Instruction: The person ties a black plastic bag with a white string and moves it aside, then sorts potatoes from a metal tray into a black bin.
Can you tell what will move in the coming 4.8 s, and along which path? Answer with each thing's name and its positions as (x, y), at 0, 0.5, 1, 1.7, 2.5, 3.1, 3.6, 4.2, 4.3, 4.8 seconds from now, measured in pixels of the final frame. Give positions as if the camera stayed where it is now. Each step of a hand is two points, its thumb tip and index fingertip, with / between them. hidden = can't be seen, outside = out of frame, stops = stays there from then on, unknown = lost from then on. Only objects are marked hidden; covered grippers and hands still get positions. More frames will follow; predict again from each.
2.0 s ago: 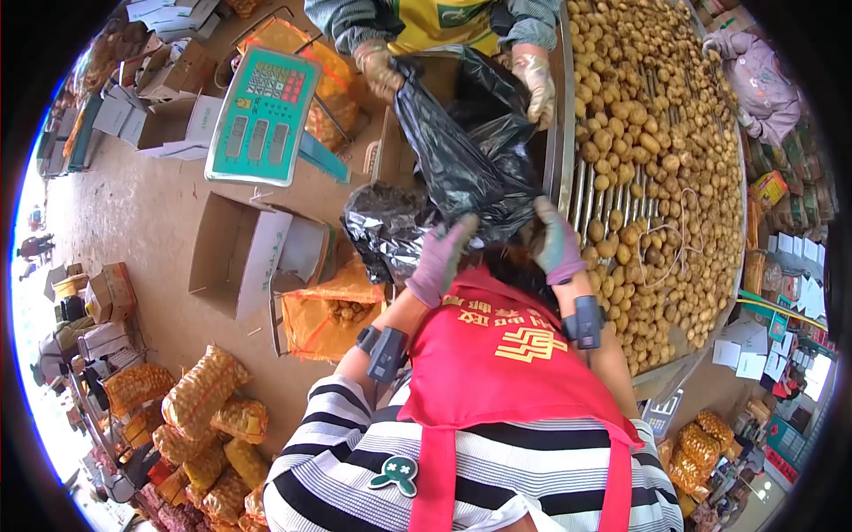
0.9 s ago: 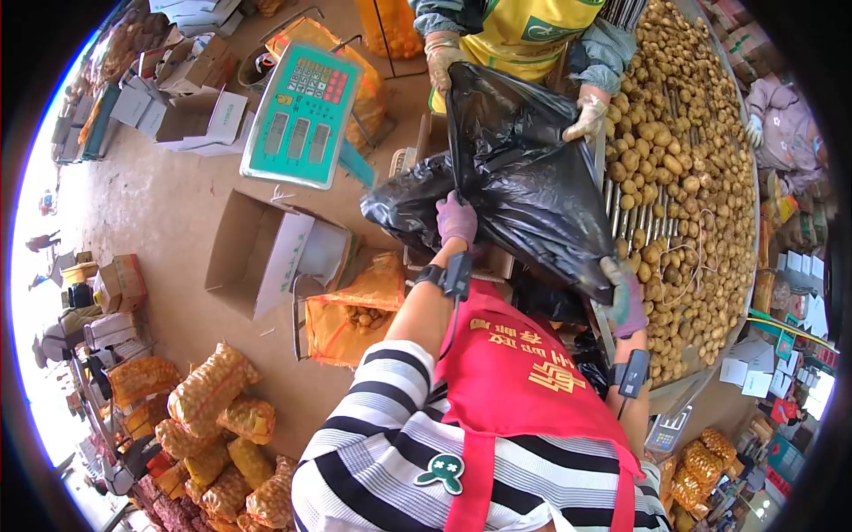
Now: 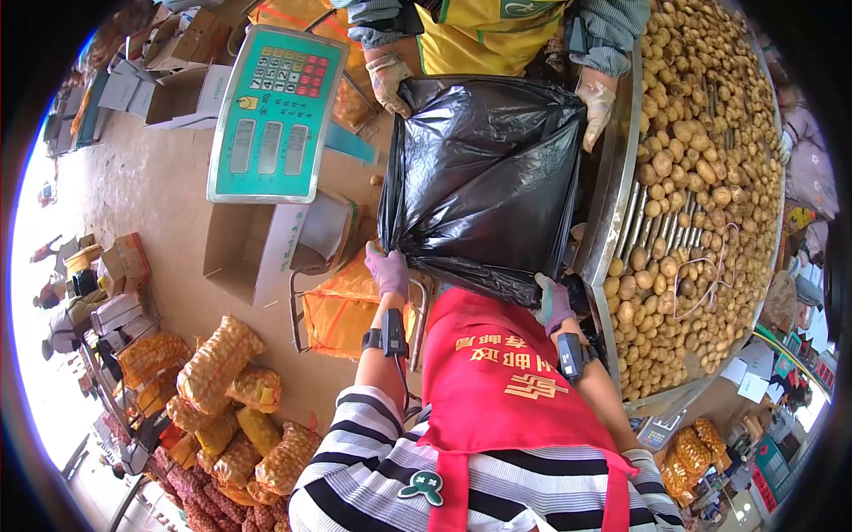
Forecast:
black plastic bag: (482, 186) (470, 188) (484, 162) (479, 164) (473, 162) (460, 159) (471, 168) (483, 170) stops
white string: (706, 273) (706, 273) (706, 273) (706, 273) (706, 273) (706, 273) (705, 271) (689, 337) (652, 359) (497, 211)
left hand: (385, 250)/(371, 240) (405, 256)/(405, 259) (402, 226)/(409, 220) (421, 226)/(422, 225) (410, 224)/(421, 228) (408, 235)/(418, 230) (427, 251)/(424, 245) (674, 373)/(676, 353) (678, 369)/(659, 357) (402, 174)/(411, 173)
right hand: (534, 275)/(533, 272) (517, 296)/(518, 294) (525, 254)/(526, 249) (522, 244)/(527, 246) (507, 254)/(507, 258) (513, 274)/(514, 277) (675, 304)/(693, 302) (669, 456)/(666, 438) (695, 444)/(689, 421) (623, 239)/(609, 238)

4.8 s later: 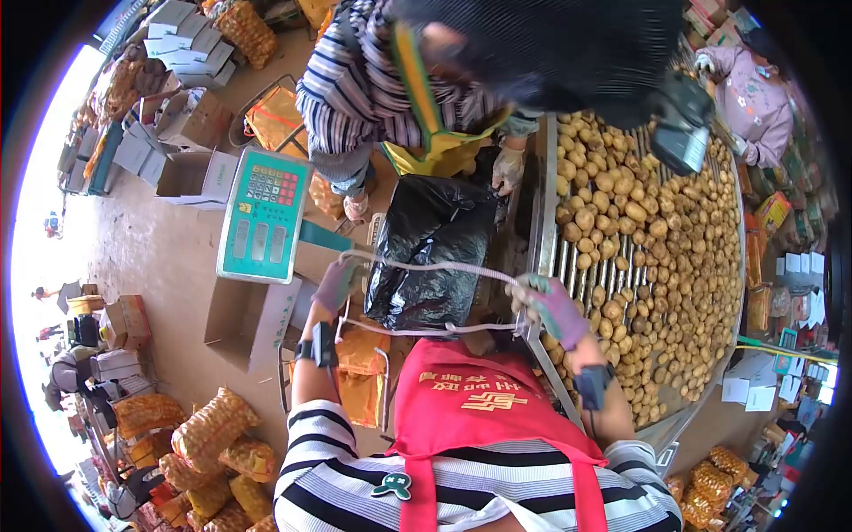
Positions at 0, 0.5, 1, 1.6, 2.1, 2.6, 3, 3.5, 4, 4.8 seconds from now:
black plastic bag: (433, 253) (433, 253) (433, 253) (433, 268) (444, 237) (454, 235) (464, 243) stops
white string: (433, 286) (456, 222) (446, 257) (441, 335) (434, 317) hidden hidden hidden hidden hidden
yellow potato: hidden hidden hidden hidden hidden hidden hidden (713, 425) (712, 419) (680, 365)
left hand: (358, 262)/(366, 261) (402, 177)/(393, 167) (398, 205)/(394, 207) (383, 318)/(397, 333) (388, 294)/(391, 289) (405, 282)/(396, 266) (404, 272)/(384, 256) (603, 329)/(604, 314) (621, 347)/(622, 347) (593, 296)/(588, 300)
right hand: (519, 289)/(512, 292) (510, 205)/(510, 208) (502, 213)/(503, 217) (487, 291)/(483, 291) (486, 310)/(481, 306) (487, 306)/(481, 318) (509, 352)/(504, 344) (699, 494)/(704, 485) outside (662, 445)/(650, 441)

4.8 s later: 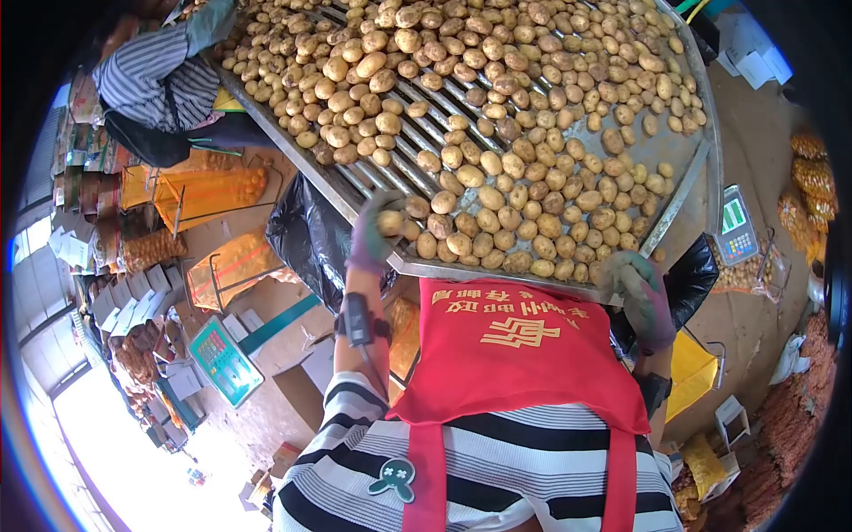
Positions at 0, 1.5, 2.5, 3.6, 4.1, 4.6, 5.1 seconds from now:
metal divider bar: (676, 197) (676, 197) (676, 197) (676, 197) (676, 197) (658, 229) (687, 251)
left hand: (381, 194)/(394, 194) (448, 228)/(444, 217) (469, 214)/(467, 204) (436, 250)/(421, 238) (440, 246)/(421, 229) (432, 260)/(404, 227) (441, 262)/(428, 208)
right hand: (627, 273)/(609, 275) (651, 178)/(663, 170) (709, 396)/(713, 383) (685, 239)/(686, 233) (764, 280)/(761, 272) (637, 244)/(657, 242) (680, 270)/(682, 270)

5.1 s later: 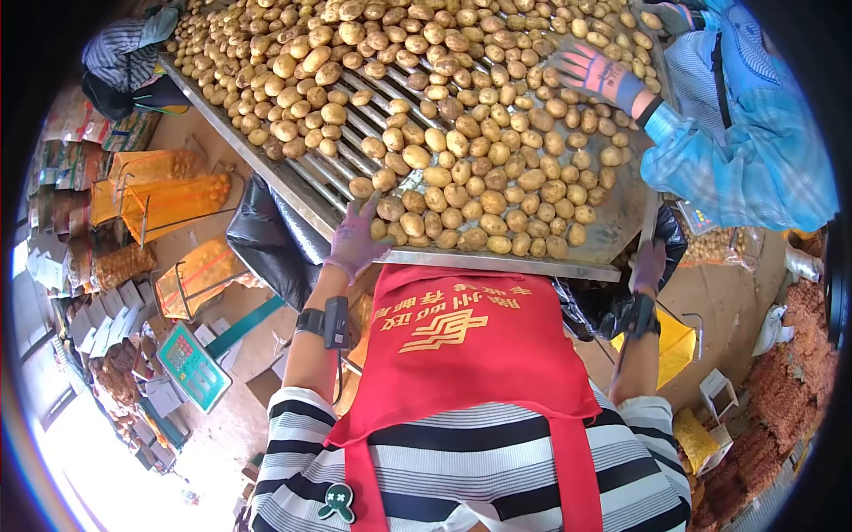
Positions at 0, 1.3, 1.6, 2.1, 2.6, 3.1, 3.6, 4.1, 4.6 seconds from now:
metal divider bar: (650, 219) (466, 259) (457, 259) (476, 258) (468, 259) stops
left hand: (390, 245)/(373, 193) (395, 251)/(385, 227) (404, 266)/(390, 239) (402, 268)/(389, 241) (397, 269)/(395, 234) (392, 265)/(403, 240) (389, 266)/(386, 239) (378, 292)/(372, 269) (374, 288)/(375, 263)
right hand: (644, 239)/(646, 239) (508, 257)/(496, 240) (498, 243)/(494, 238) (491, 248)/(491, 240) (680, 339)/(672, 324) (490, 221)/(491, 180) (591, 232)/(603, 219) (450, 241)/(428, 214) (374, 214)/(363, 174)

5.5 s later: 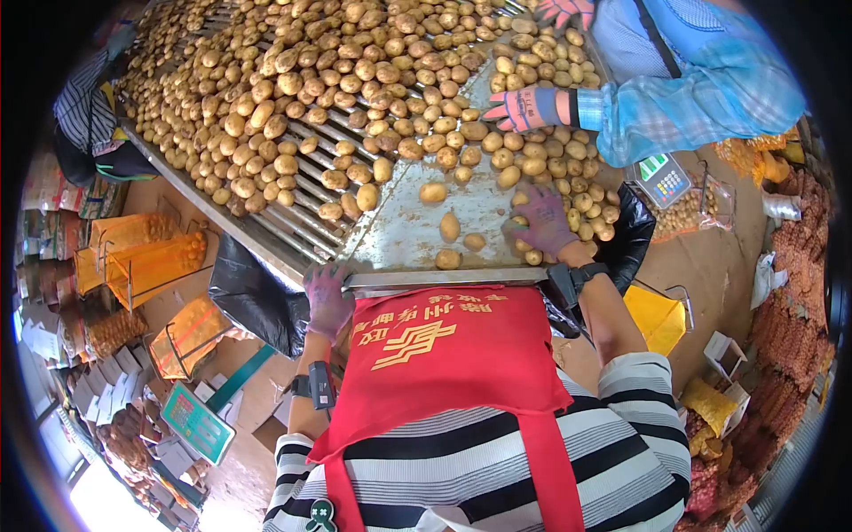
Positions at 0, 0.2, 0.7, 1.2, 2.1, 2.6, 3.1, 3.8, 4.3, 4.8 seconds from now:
small potato: hidden hidden hidden (449, 257) (419, 259) (402, 259) (407, 264) (421, 275) (415, 277) (407, 278)
oval potato: hidden hidden hidden hidden hidden hidden hidden (449, 240) (427, 245) (407, 251)
round pale potato: hidden hidden hidden hidden hidden hidden hidden hidden (523, 206) (322, 295)
left hand: (353, 293)/(351, 270) (351, 294)/(350, 270) (351, 303)/(347, 275) (351, 301)/(347, 275) (394, 222)/(397, 215) (414, 228)/(423, 224) (420, 232)/(429, 226) (443, 230)/(458, 222) (413, 232)/(435, 227) (370, 255)/(391, 241)
right hand: (510, 233)/(516, 215) (549, 220)/(557, 203) (448, 226)/(439, 206) (547, 207)/(557, 195) (439, 162)/(443, 149) (537, 132)/(553, 121) (560, 115)/(562, 101) (579, 174)/(598, 155) (544, 188)/(517, 184) (351, 290)/(346, 272)

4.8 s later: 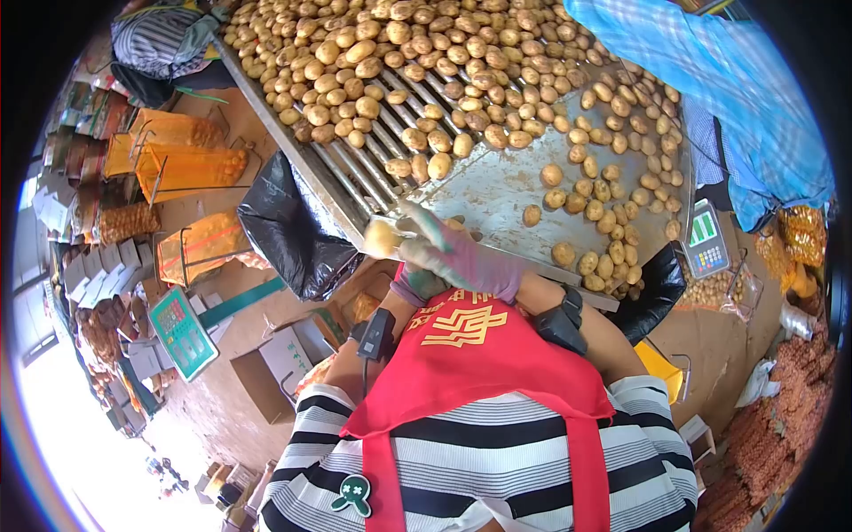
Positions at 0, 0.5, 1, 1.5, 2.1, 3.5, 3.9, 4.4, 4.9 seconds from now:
oval potato: (469, 228) (447, 226) (514, 238) (544, 252) (533, 245) (558, 249) hidden hidden hidden
yellow potato: hidden hidden hidden hidden hidden hidden (516, 210) (448, 209) (482, 215)
left hand: (429, 221)/(454, 215) (419, 230)/(454, 226) (446, 184)/(437, 160) (309, 217)/(284, 206) (400, 138)/(425, 146) (523, 186)/(527, 167) (522, 185)/(524, 201) (448, 195)/(458, 203) (488, 189)/(497, 206)
right hand: (416, 243)/(411, 226) (441, 236)/(440, 215) (517, 210)/(511, 216) (548, 228)/(539, 224) (533, 223)/(524, 219) (566, 227)/(555, 221) (559, 220)/(561, 194) (555, 153)/(561, 135) (625, 275)/(623, 264)

